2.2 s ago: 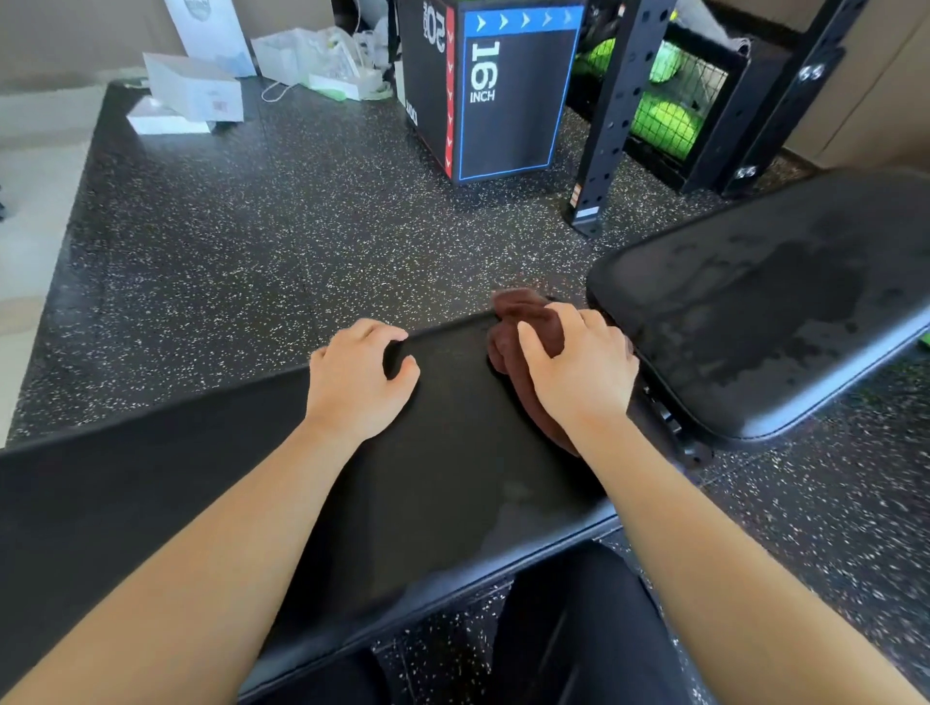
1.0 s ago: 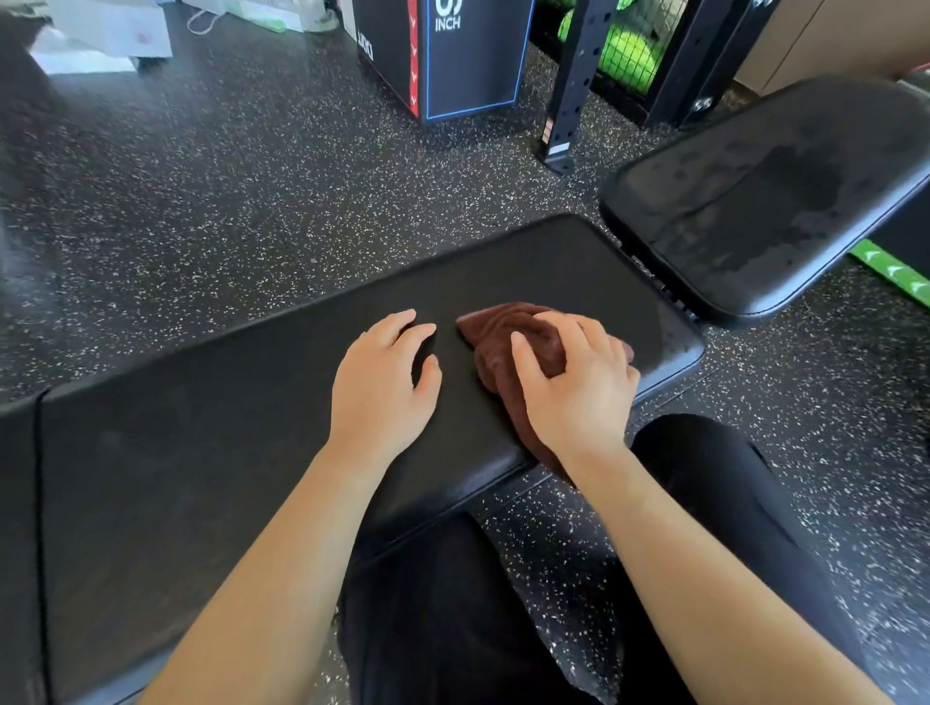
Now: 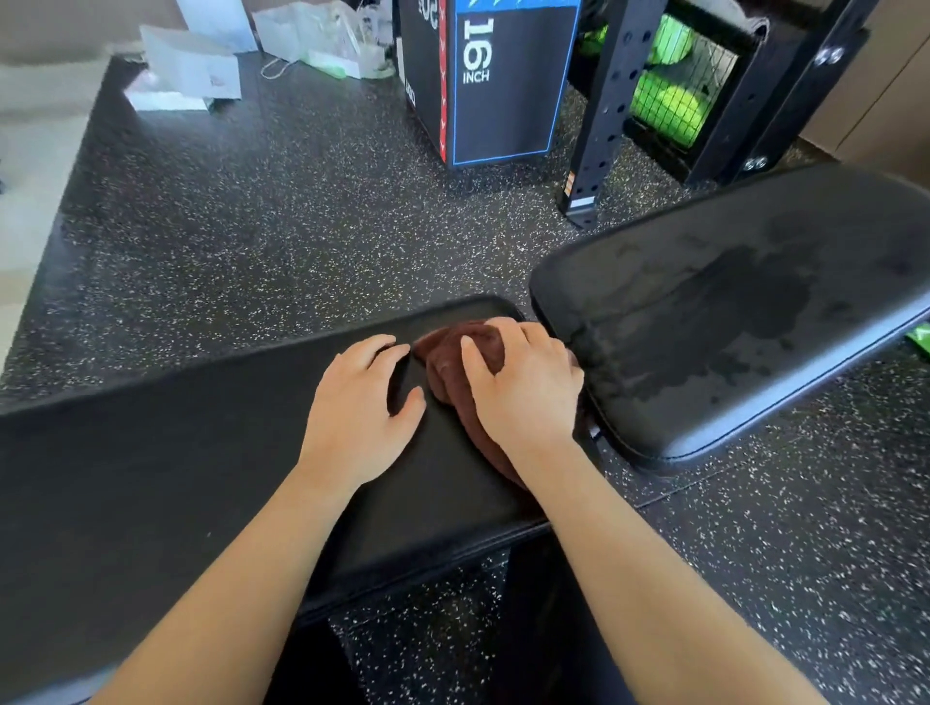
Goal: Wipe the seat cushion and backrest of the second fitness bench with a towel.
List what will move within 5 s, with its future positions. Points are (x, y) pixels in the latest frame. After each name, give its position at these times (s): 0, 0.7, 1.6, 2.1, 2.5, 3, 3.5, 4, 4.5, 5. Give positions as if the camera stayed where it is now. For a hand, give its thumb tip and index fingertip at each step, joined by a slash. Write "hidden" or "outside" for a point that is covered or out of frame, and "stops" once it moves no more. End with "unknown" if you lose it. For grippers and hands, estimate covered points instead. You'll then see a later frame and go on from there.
brown towel: (477, 381) (502, 396) (551, 305) (561, 293) (544, 255) (561, 232) (821, 166) (862, 155) (924, 165) outside
left hand: (417, 388)/(404, 346) (419, 391)/(403, 350) (476, 317)/(473, 299) (476, 319)/(473, 306) (474, 319)/(472, 307) (478, 307)/(474, 304) (645, 207)/(631, 226) (787, 158)/(767, 178) (806, 161)/(793, 179) (812, 158)/(796, 177)
right hand: (470, 340)/(488, 325) (495, 367)/(505, 347) (526, 304)/(546, 289) (536, 300)/(547, 287) (519, 256)/(531, 251) (538, 216)/(549, 225) (802, 155)/(818, 158) (872, 123)/(867, 146) outside (913, 217)/outside

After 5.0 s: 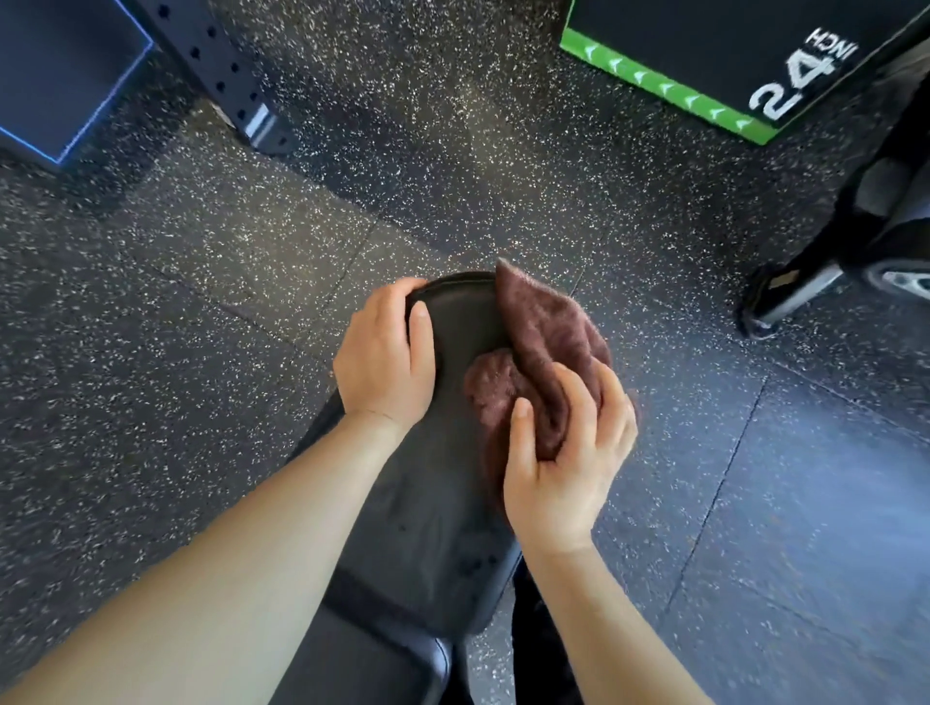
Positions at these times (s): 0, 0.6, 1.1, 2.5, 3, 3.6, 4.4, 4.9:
brown towel: (541, 371) (528, 360) (512, 348) (373, 546) (506, 428) (449, 580) outside hidden
left hand: (416, 301)/(420, 279) (379, 339)/(389, 316) (383, 340)/(390, 316) (295, 594)/(291, 551) (334, 528)/(312, 474) (365, 502)/(344, 445) outside unknown
right hand: (523, 393)/(551, 364) (498, 365)/(529, 337) (469, 365)/(497, 336) (347, 560)/(368, 524) (496, 424)/(526, 386) (445, 599)/(465, 563) outside unknown

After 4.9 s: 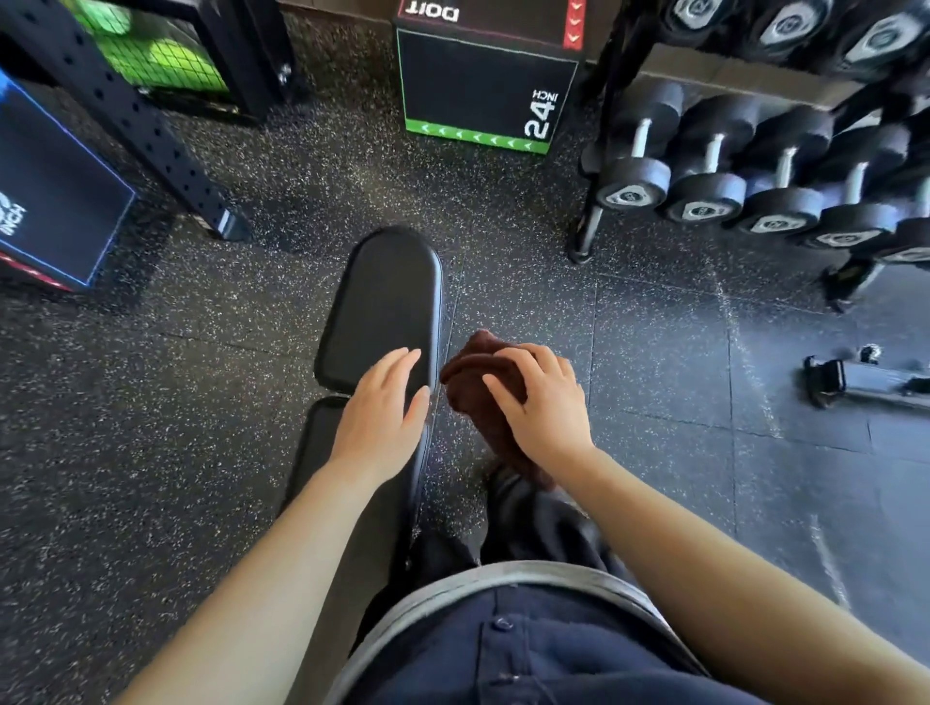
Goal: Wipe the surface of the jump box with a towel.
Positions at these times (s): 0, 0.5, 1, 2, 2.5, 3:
brown towel: (491, 395) (645, 230) (662, 112) outside outside outside
left hand: (422, 384)/(416, 346) (589, 202)/(579, 176) (616, 82)/(608, 64) outside outside outside
right hand: (489, 375)/(496, 357) (647, 204)/(647, 197) (664, 88)/(663, 85) outside outside outside

